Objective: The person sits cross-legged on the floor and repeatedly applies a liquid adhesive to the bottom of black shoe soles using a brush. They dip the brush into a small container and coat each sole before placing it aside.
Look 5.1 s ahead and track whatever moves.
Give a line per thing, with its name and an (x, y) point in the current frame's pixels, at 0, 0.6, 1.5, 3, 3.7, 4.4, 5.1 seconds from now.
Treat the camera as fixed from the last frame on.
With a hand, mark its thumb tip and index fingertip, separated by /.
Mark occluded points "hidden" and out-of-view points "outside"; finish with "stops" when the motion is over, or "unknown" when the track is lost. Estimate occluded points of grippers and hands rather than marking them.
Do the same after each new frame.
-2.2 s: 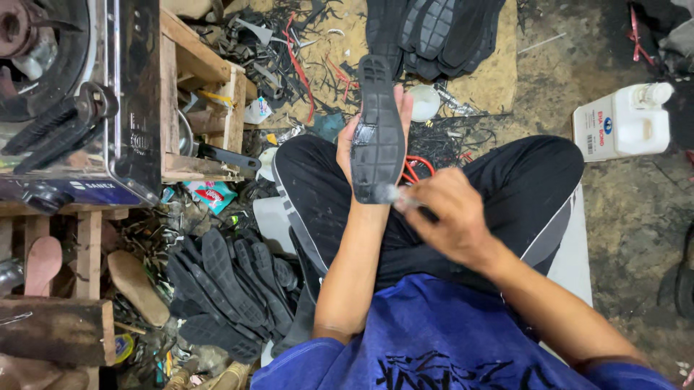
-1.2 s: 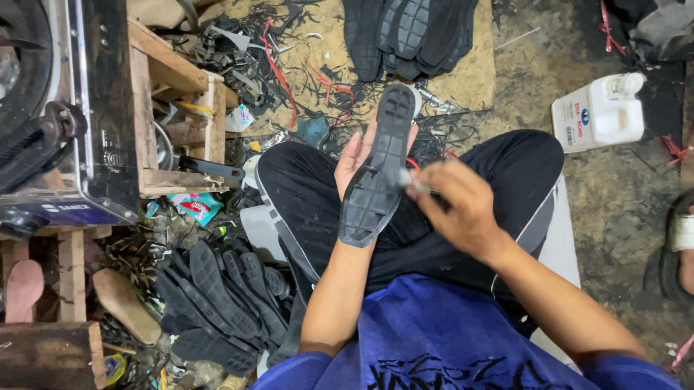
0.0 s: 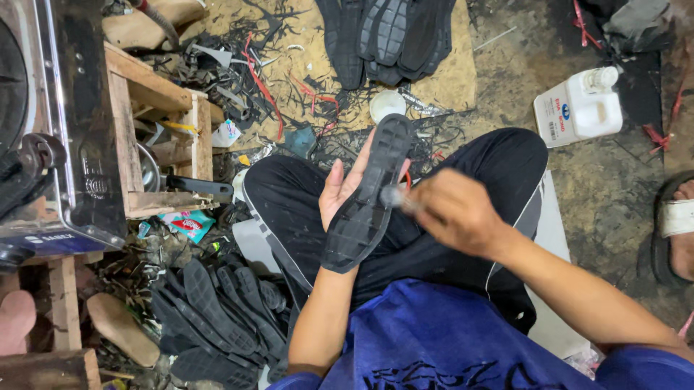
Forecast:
small glue brush: (401, 200) (435, 144) (433, 148) (368, 244) (405, 149) (394, 160) (412, 162)
black rubber shoe sole: (369, 195) (376, 202) (371, 206) (371, 178) (377, 192) (371, 210) (366, 206)
left hand: (339, 160)/(382, 129) (343, 168)/(386, 138) (333, 172)/(376, 142) (320, 152)/(368, 124) (321, 165)/(377, 136) (320, 176)/(382, 148) (308, 181)/(368, 149)
right hand: (421, 197)/(418, 185) (438, 155)/(444, 141) (431, 157)/(439, 145) (377, 241)/(374, 230) (402, 162)/(404, 149) (398, 159)/(402, 150) (413, 165)/(418, 153)

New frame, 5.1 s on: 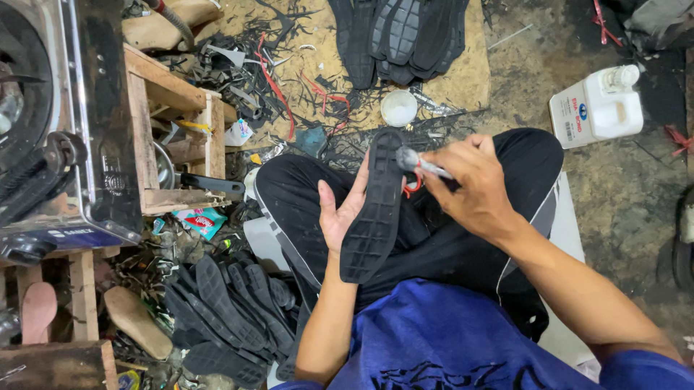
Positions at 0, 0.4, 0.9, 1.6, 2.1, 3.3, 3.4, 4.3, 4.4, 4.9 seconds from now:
small glue brush: (422, 164) (417, 161) (479, 172) (480, 154) (430, 111) (443, 115) (445, 112) (406, 100) (415, 94) (391, 159)
black rubber shoe sole: (375, 207) (377, 208) (383, 202) (430, 17) stops
black rubber shoe sole: hidden hidden hidden hidden (295, 270) (257, 246) (263, 205) (308, 195) (327, 179) (385, 146)
left hand: (318, 182)/(377, 150) (324, 178)/(383, 149) (359, 174)/(389, 164) (291, 188)/(270, 167) (296, 270)/(284, 257) (230, 225)/(205, 208) (271, 206)/(232, 192) (283, 196)/(292, 164) (302, 174)/(313, 143) (366, 143)/(376, 110)
right hand: (424, 167)/(428, 154) (410, 170)/(414, 158) (476, 178)/(483, 167) (477, 159)/(480, 152) (423, 111)/(428, 109) (432, 110)/(438, 107) (440, 109)/(442, 108) (397, 99)/(407, 95) (405, 93)/(411, 91) (393, 161)/(396, 147)

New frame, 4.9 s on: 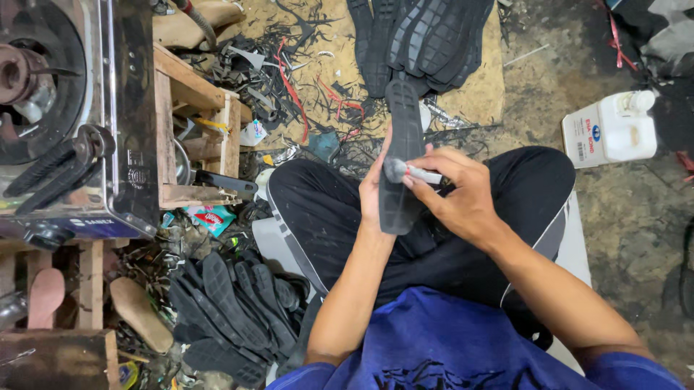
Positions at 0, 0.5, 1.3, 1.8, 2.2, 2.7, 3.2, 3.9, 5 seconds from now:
small glue brush: (410, 171) (407, 184) (394, 218) (451, 170) (411, 224) (420, 213) (446, 163) (444, 182) (426, 175)
black rubber shoe sole: (401, 157) (403, 155) (379, 151) (368, 156) (376, 157) (385, 170) (393, 187) (389, 211) (391, 222)
left hand: (383, 154)/(395, 122) (382, 153)/(398, 119) (355, 140)/(370, 115) (338, 140)/(369, 113) (351, 144)/(375, 112) (364, 164)/(391, 130) (370, 182)/(401, 146) (373, 197)/(401, 147) (386, 205)/(413, 159)
right hand: (411, 173)/(415, 160) (406, 196)/(410, 184) (402, 222)/(404, 210) (440, 179)/(449, 168) (406, 226)/(414, 214) (421, 218)/(423, 209) (440, 178)/(446, 166) (442, 191)/(447, 181) (435, 181)/(438, 169)

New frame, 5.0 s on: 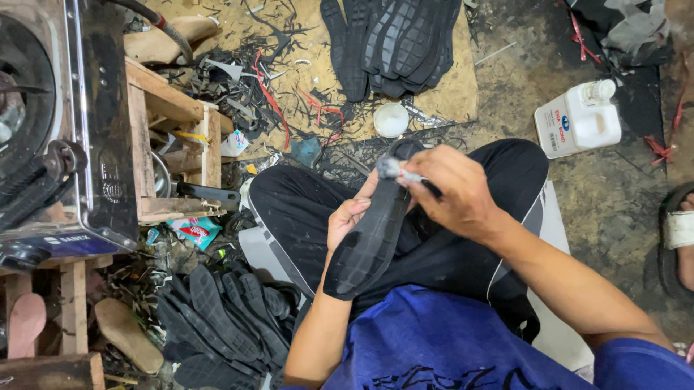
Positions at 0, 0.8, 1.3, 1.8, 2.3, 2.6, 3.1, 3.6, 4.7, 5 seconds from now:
small glue brush: (401, 172) (388, 195) (387, 188) (371, 228) (382, 206) (381, 208) (405, 157) (414, 141) (468, 147) (449, 148)
black rubber shoe sole: (372, 221) (379, 211) (383, 201) (380, 195) (376, 171) (373, 165) (382, 194) (379, 207) (401, 24) (401, 24)
left hand: (365, 204)/(390, 158) (340, 174)/(389, 150) (324, 167)/(386, 137) (320, 165)/(380, 137) (324, 145)/(373, 119) (325, 143)/(371, 119) (326, 164)/(382, 141) (329, 173)/(385, 147) (343, 55)/(335, 40) (362, 102)/(361, 91)
right hand: (411, 177)/(412, 165) (397, 196)/(397, 182) (387, 209)/(387, 198) (381, 231)/(379, 217) (382, 216)/(381, 204) (383, 214)/(387, 208) (404, 168)/(407, 156) (411, 148)/(416, 138) (458, 144)/(464, 137) (442, 152)/(446, 143)

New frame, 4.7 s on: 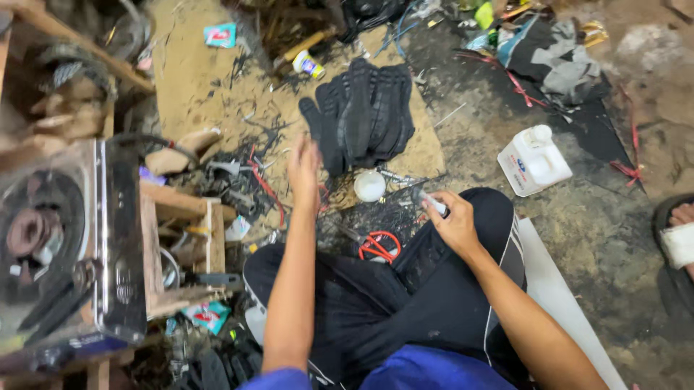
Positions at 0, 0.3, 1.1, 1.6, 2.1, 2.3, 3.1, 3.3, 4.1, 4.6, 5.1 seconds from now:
small glue brush: (435, 204) (419, 207) (425, 188) (426, 229) (476, 242) (458, 241) (429, 205) (422, 212) (418, 217) (406, 211) (406, 211)
left hand: (311, 147)/(305, 136) (338, 179)/(336, 170) (350, 180)/(355, 178) (342, 243)/(356, 239) (298, 270)/(298, 273) (303, 279)/(326, 275) (321, 202)/(323, 198) (324, 211)/(325, 203) (320, 208)/(324, 200) (332, 212)/(330, 210) (308, 206)/(323, 212)
right hand: (425, 203)/(430, 196) (413, 211)/(415, 203) (426, 187)/(424, 185) (425, 248)/(413, 230) (458, 258)/(460, 256) (454, 260)/(447, 255) (413, 212)/(423, 207) (418, 222)/(425, 208) (419, 227)/(425, 217) (393, 224)/(409, 214) (393, 223)/(412, 214)

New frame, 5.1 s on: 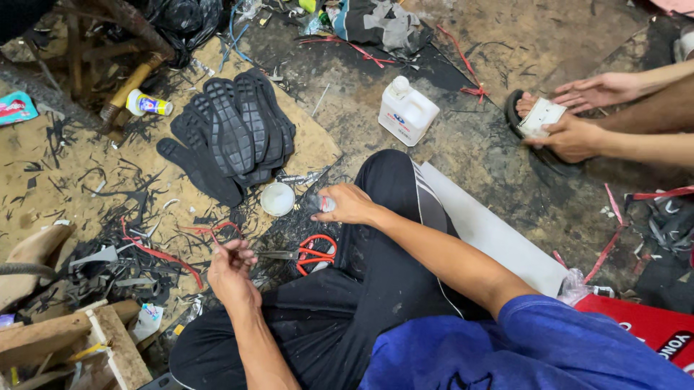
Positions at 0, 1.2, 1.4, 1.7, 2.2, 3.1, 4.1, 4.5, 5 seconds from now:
small glue brush: (321, 203) (320, 198) (321, 195) (323, 189) (316, 188) (370, 182) (311, 183) (303, 194) (305, 197)
left hand: (217, 247)/(237, 246) (225, 241)/(237, 234) (230, 237)/(240, 231) (193, 256)/(200, 248) (207, 377)/(186, 371) (302, 347)/(297, 347) outside outside outside
right hand: (314, 220)/(328, 204) (317, 211)/(324, 198) (313, 206)/(319, 188) (314, 194)/(324, 185) (314, 191)/(315, 193) (368, 186)/(362, 187) (305, 188)/(309, 191) (300, 198)/(304, 202) (305, 201)/(307, 203)

